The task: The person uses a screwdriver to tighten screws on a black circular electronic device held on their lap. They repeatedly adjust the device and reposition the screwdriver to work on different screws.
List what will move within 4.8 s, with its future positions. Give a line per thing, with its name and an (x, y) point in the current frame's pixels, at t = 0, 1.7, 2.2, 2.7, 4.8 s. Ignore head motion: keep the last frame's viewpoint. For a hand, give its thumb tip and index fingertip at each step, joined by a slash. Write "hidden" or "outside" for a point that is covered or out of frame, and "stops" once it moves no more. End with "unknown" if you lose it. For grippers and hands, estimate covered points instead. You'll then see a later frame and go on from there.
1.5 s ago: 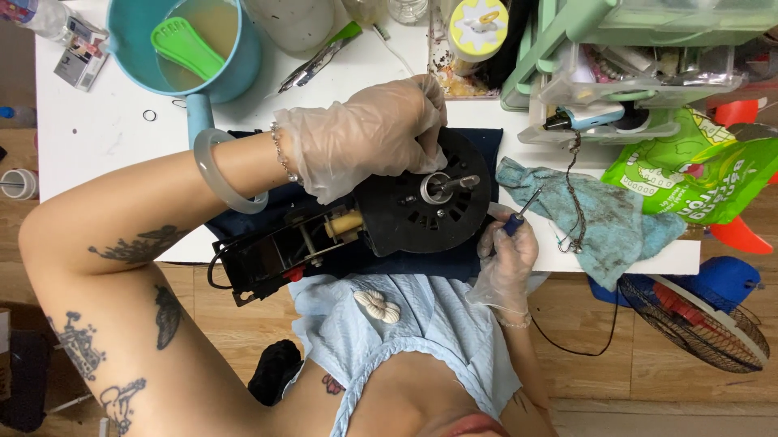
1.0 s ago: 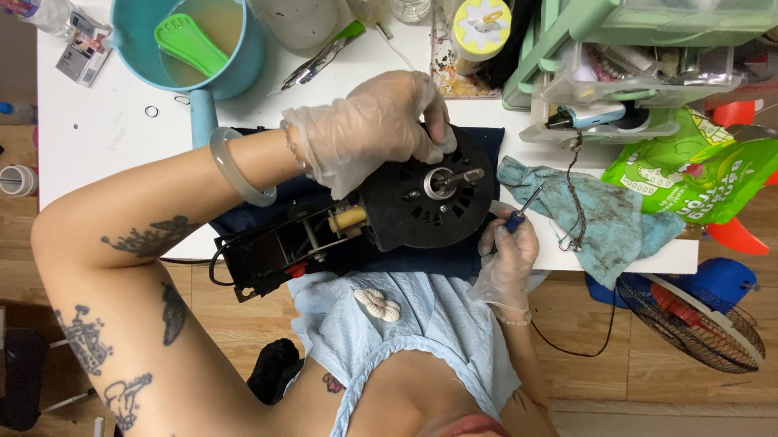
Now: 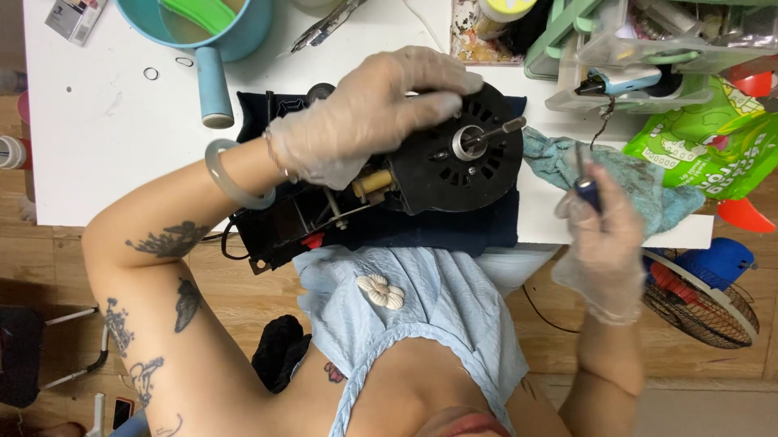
black fan motor assembly: (425, 168) (458, 151) (431, 165) (430, 177) (439, 158)
blue-handled screwdriver: (586, 188) hidden hidden (696, 158) (744, 156)
left hand: (453, 110)/(474, 89) (481, 119)/(493, 103) (455, 122)/(467, 114) (452, 136)/(454, 125) (473, 114)/(484, 104)

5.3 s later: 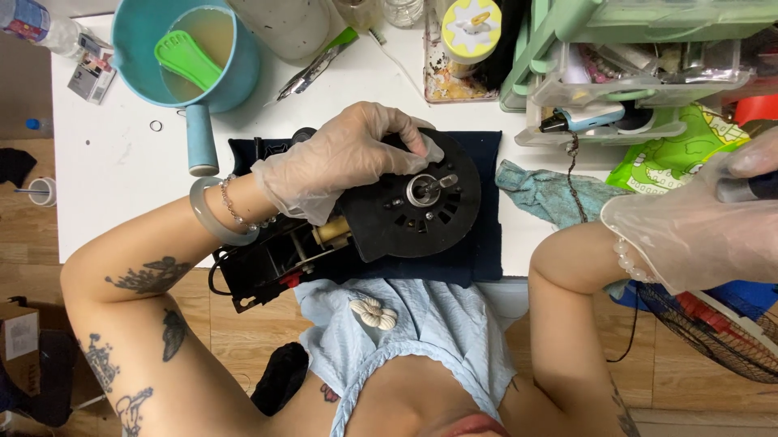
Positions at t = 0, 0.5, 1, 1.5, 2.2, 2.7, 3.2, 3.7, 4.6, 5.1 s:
blue-handled screwdriver: (734, 189) (734, 187) (740, 191) (742, 191) (752, 198) (689, 188) (609, 175) (499, 157) (489, 157) (481, 159)
small silver screw: hidden hidden hidden hidden hidden hidden (400, 162) (411, 168) (419, 171) (417, 169)
left hand: (430, 169)/(431, 160) (430, 163)/(433, 152) (418, 174)/(425, 167) (426, 170)/(432, 160) (423, 174)/(438, 155) (417, 168)/(434, 151) (365, 264)/(324, 163) (431, 269)/(371, 172) (432, 265)/(376, 169) (434, 262)/(376, 167)
right hand: (701, 171)/(720, 206) (718, 174)/(736, 209) (757, 161)/outside (737, 170)/(750, 200) (722, 181)/(723, 222) (726, 190)/(734, 198) (589, 134)/(576, 104) (551, 176)/(505, 126) (528, 160)/(485, 117) (522, 170)/(477, 119)

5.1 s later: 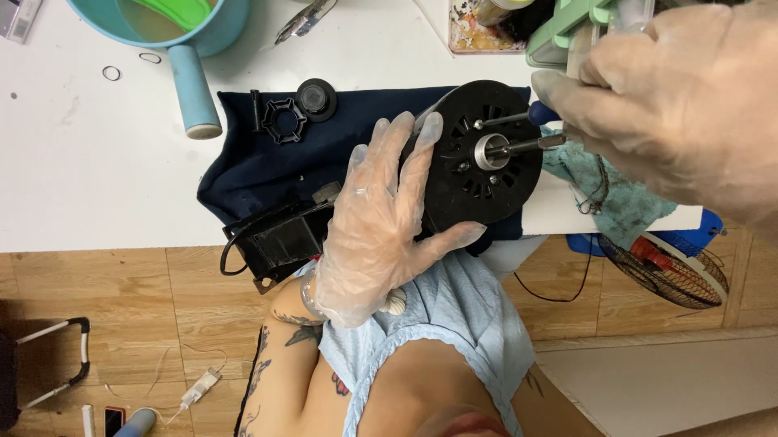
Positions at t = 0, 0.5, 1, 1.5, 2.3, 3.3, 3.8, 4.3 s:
black fan motor assembly: (442, 176) (440, 168) (440, 164) (443, 167) (440, 169) (436, 164) (441, 159) (438, 168)
blue-handled screwdriver: (539, 113) (534, 103) (541, 103) (502, 118) (523, 110) (532, 105) (511, 107) (515, 104)
small silver screw: (479, 124) (477, 116) (475, 117) (481, 117) (475, 121) (472, 113) (473, 104) (474, 117)
right hand: (583, 125)/(543, 65) (596, 96)/(570, 80) (557, 115)/(575, 79) (685, 207)/(613, 176) (563, 133)/(578, 106) (585, 125)/(562, 85) (627, 66)/(620, 100) (580, 113)/(565, 76)

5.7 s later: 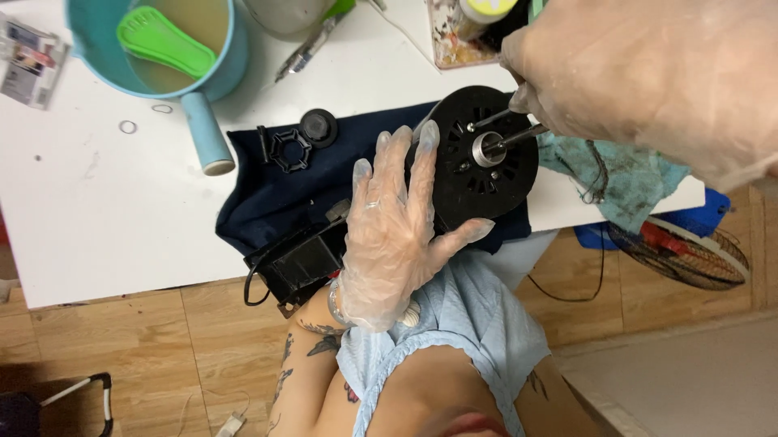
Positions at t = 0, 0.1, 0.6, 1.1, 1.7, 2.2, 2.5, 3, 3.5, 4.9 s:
blue-handled screwdriver: (506, 112) (508, 112) (525, 120) (521, 114) (507, 107) (522, 109) (507, 113) (493, 114) (507, 106) (510, 115)
right hand: (525, 96)/(555, 91) (526, 106)/(552, 85) (594, 111)/(533, 114) (536, 105)/(523, 85) (580, 56)/(530, 77) (542, 97)/(560, 64) (595, 96)/(562, 97) (598, 144)/(580, 109) (600, 67)/(604, 89) (567, 103)/(597, 111)

